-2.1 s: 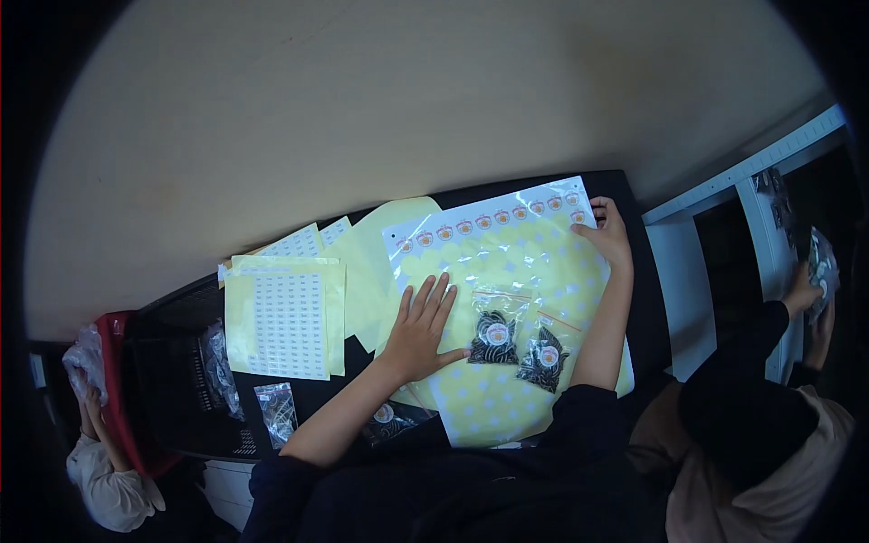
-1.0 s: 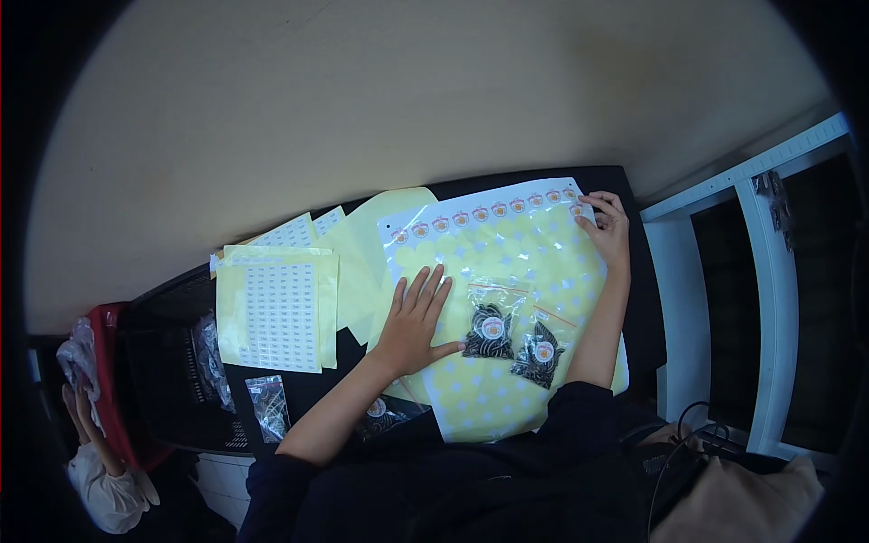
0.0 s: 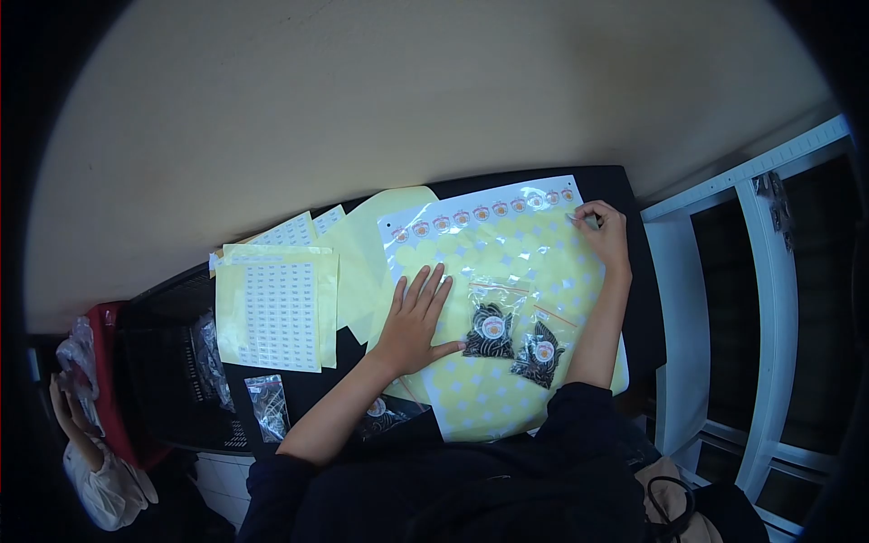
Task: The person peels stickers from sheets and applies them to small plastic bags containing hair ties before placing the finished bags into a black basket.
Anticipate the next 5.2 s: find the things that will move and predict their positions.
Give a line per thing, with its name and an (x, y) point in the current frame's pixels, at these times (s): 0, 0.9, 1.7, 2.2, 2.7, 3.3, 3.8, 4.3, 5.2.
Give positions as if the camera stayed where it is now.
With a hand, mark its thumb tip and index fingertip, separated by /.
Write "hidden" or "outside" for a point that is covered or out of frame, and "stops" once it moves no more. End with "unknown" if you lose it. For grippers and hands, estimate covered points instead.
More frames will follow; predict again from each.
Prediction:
round logo sticker: (574, 219) (326, 373) (261, 426) (257, 428) (265, 426) (504, 385) (494, 396) (482, 411) hidden
small clear bag of hair ties: (269, 406) (269, 406) (269, 413) (266, 413) (272, 410) (505, 383) (496, 373) stops
small clear bag of hair ties: (386, 413) (386, 413) (386, 413) (386, 413) (386, 413) (387, 404) (405, 371) (563, 295) hidden
right hand: (580, 220)/(583, 214) (340, 372)/(343, 348) (266, 421)/(266, 407) (267, 423)/(261, 411) (271, 421)/(285, 389) (502, 393)/(541, 381) (457, 401)/(505, 377) (548, 310)/(582, 288) (339, 338)/(342, 322)

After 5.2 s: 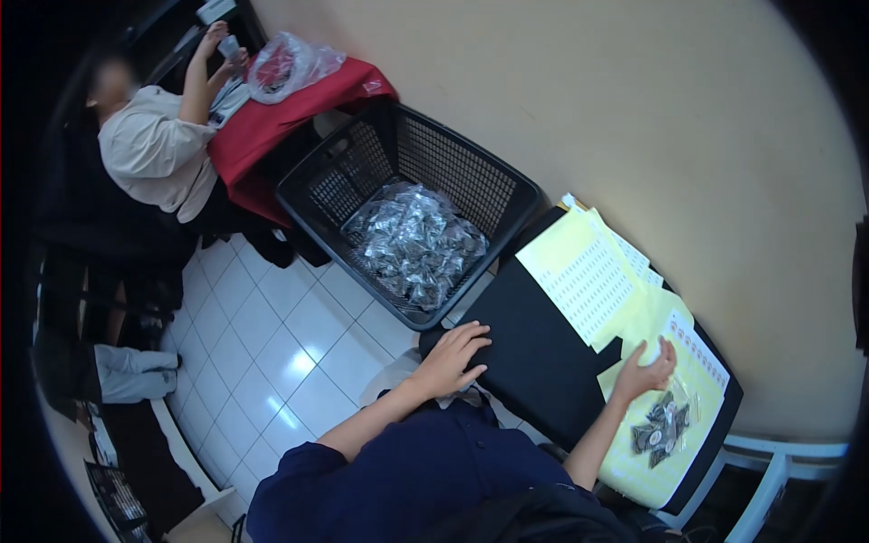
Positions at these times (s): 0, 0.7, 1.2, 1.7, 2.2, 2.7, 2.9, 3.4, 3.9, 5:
left hand: (483, 368)/(488, 343) (266, 410)/(281, 383) (75, 447)/(80, 446) (121, 385)/(141, 359) (227, 388)/(234, 394) (125, 347)/(134, 350) (100, 346)/(111, 349) (90, 355)/(103, 347) (67, 342)/(77, 335) (68, 377)/(76, 368)
right hand: (644, 346)/(661, 341) (426, 343)/(440, 326) (433, 325)/(437, 321) (428, 333)/(434, 320) (346, 338)/(353, 312) (265, 357)/(277, 341) (273, 366)/(285, 353) (287, 380)/(300, 372) (268, 359)/(279, 355) (268, 357)/(274, 358)

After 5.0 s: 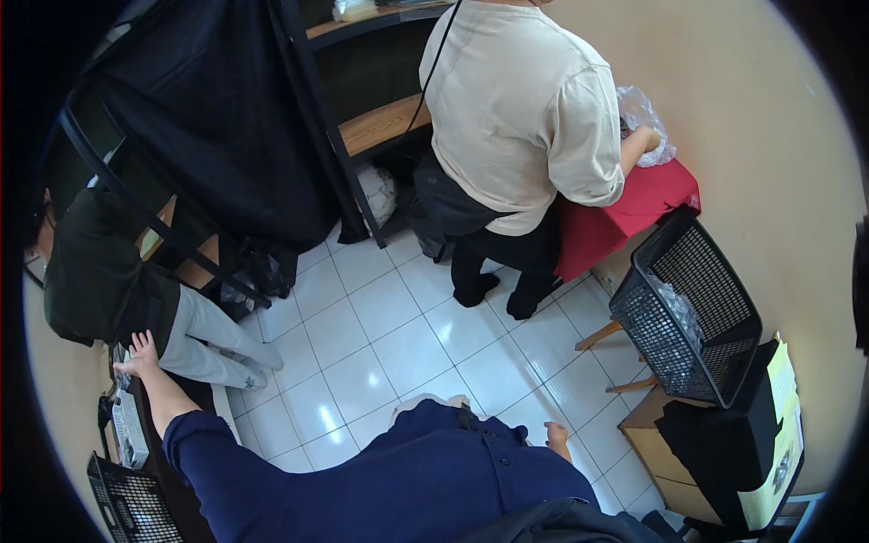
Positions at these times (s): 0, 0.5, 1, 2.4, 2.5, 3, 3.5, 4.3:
yellow sheets of round stickers: hidden hidden hidden (111, 441) (115, 447) (141, 457) (279, 400) (684, 354)
right hand: (545, 424)/(547, 424) (541, 422)/(544, 422) (537, 423)/(541, 422) (364, 407)/(364, 394) (363, 409)/(362, 396) unknown

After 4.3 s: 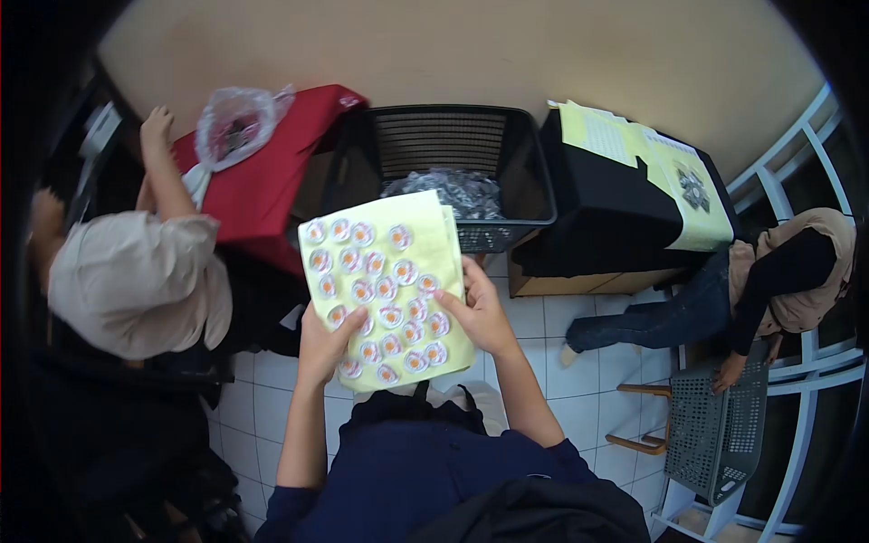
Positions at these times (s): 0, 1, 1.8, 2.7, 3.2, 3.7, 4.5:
yellow sheets of round stickers: (384, 289) (605, 134) (602, 137) (602, 137) (602, 137) (604, 136) (662, 139)
small clear bag of hair ties: hidden hidden (449, 199) (613, 180) (610, 195) stops
left hand: (362, 309)/(350, 288) (450, 181)/(443, 190) (455, 182)/(451, 183) (613, 148)/(611, 150) (608, 164)/(602, 166) (601, 148)/(588, 134) (592, 138)/(582, 124)
right hand: (435, 294)/(437, 260) (620, 145)/(628, 144) (568, 129)/(577, 115) (623, 146)/(621, 147) (624, 161)/(618, 165) (638, 151)/(644, 142) (687, 157)/(686, 156)

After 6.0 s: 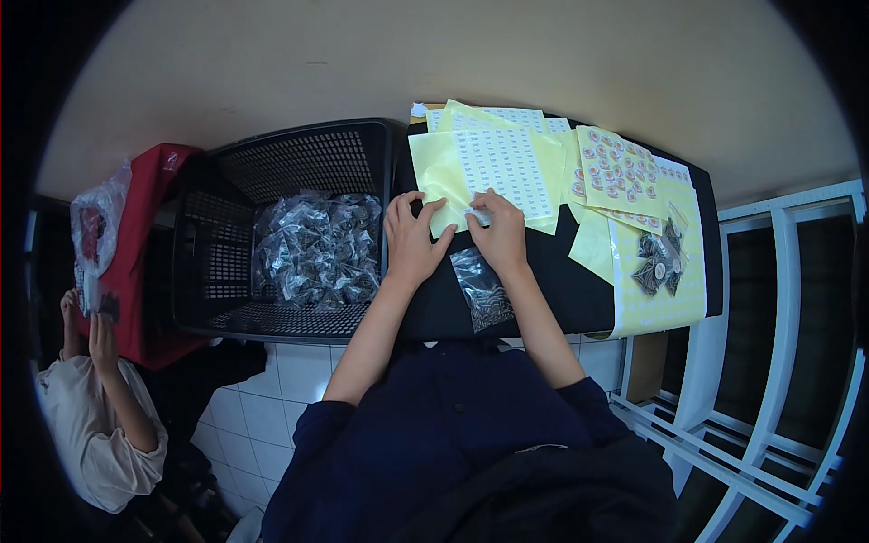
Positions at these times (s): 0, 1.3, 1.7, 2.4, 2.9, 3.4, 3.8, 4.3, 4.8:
yellow sheets of round stickers: (621, 172) (621, 172) (621, 172) (621, 172) (621, 172) (621, 172) (614, 169) (603, 169) (600, 179)
small clear bag of hair ties: (483, 288) (482, 270) (476, 271) (475, 271) (477, 272) (478, 272) stops
small white label: (478, 214) hidden (460, 248) (458, 248) (465, 251) (462, 251) (459, 252) (462, 255) hidden
round logo sticker: hidden hidden hidden hidden hidden (611, 190) (613, 195) (618, 201) (666, 224)
left hand: (450, 229)/(440, 202) (463, 254)/(459, 231) (452, 250)/(450, 224) (451, 248)/(447, 222) (459, 250)/(441, 222) (465, 250)/(442, 221) (468, 259)/(448, 228) (481, 306)/(486, 279) (491, 302)/(491, 272)
right hand: (472, 215)/(476, 207) (498, 260)/(519, 239) (467, 250)/(475, 247) (466, 250)/(473, 248) (487, 245)/(504, 247) (620, 197)/(617, 187) (612, 200)/(614, 198) (618, 206)/(621, 204) (621, 227)/(641, 207)

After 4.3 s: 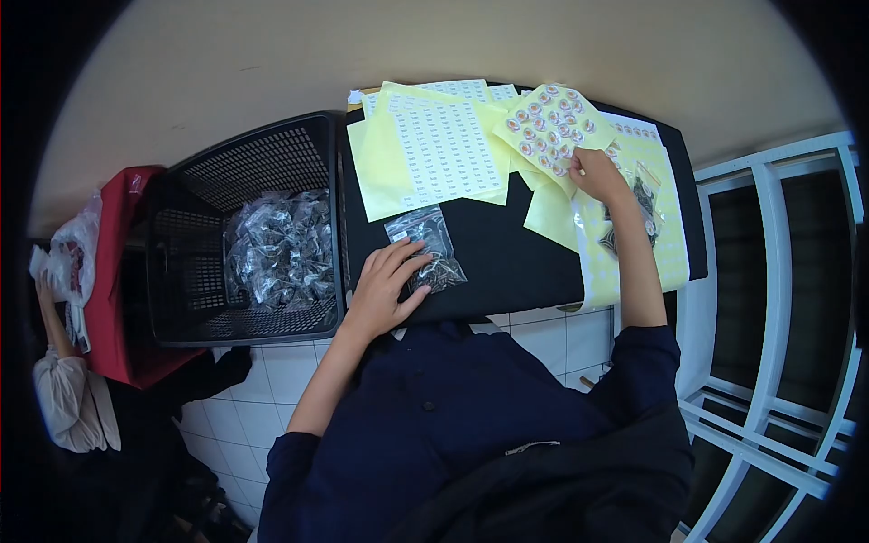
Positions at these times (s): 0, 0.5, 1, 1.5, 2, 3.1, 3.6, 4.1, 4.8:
pile of labeled hair tie bags: (635, 217) (635, 217) (632, 215) (686, 229) stops
round logo sticker: (574, 163) (633, 183) (678, 203) (711, 221) (616, 215) (442, 252) (444, 252) stops
left hand: (425, 287)/(428, 258) (436, 282)/(432, 251) (597, 278)/(604, 231) (590, 277)/(600, 231) (461, 259)/(464, 222) (434, 278)/(425, 232) (432, 277)/(440, 240) (437, 279)/(442, 241) (430, 286)/(403, 239)
right hand: (575, 168)/(578, 166) (579, 190)/(600, 166) (616, 204)/(664, 193) (674, 222)/(709, 223) (614, 220)/(620, 219) (443, 251)/(452, 262) (444, 249)/(455, 264) (454, 255)/(471, 265) (451, 269)/(453, 248)

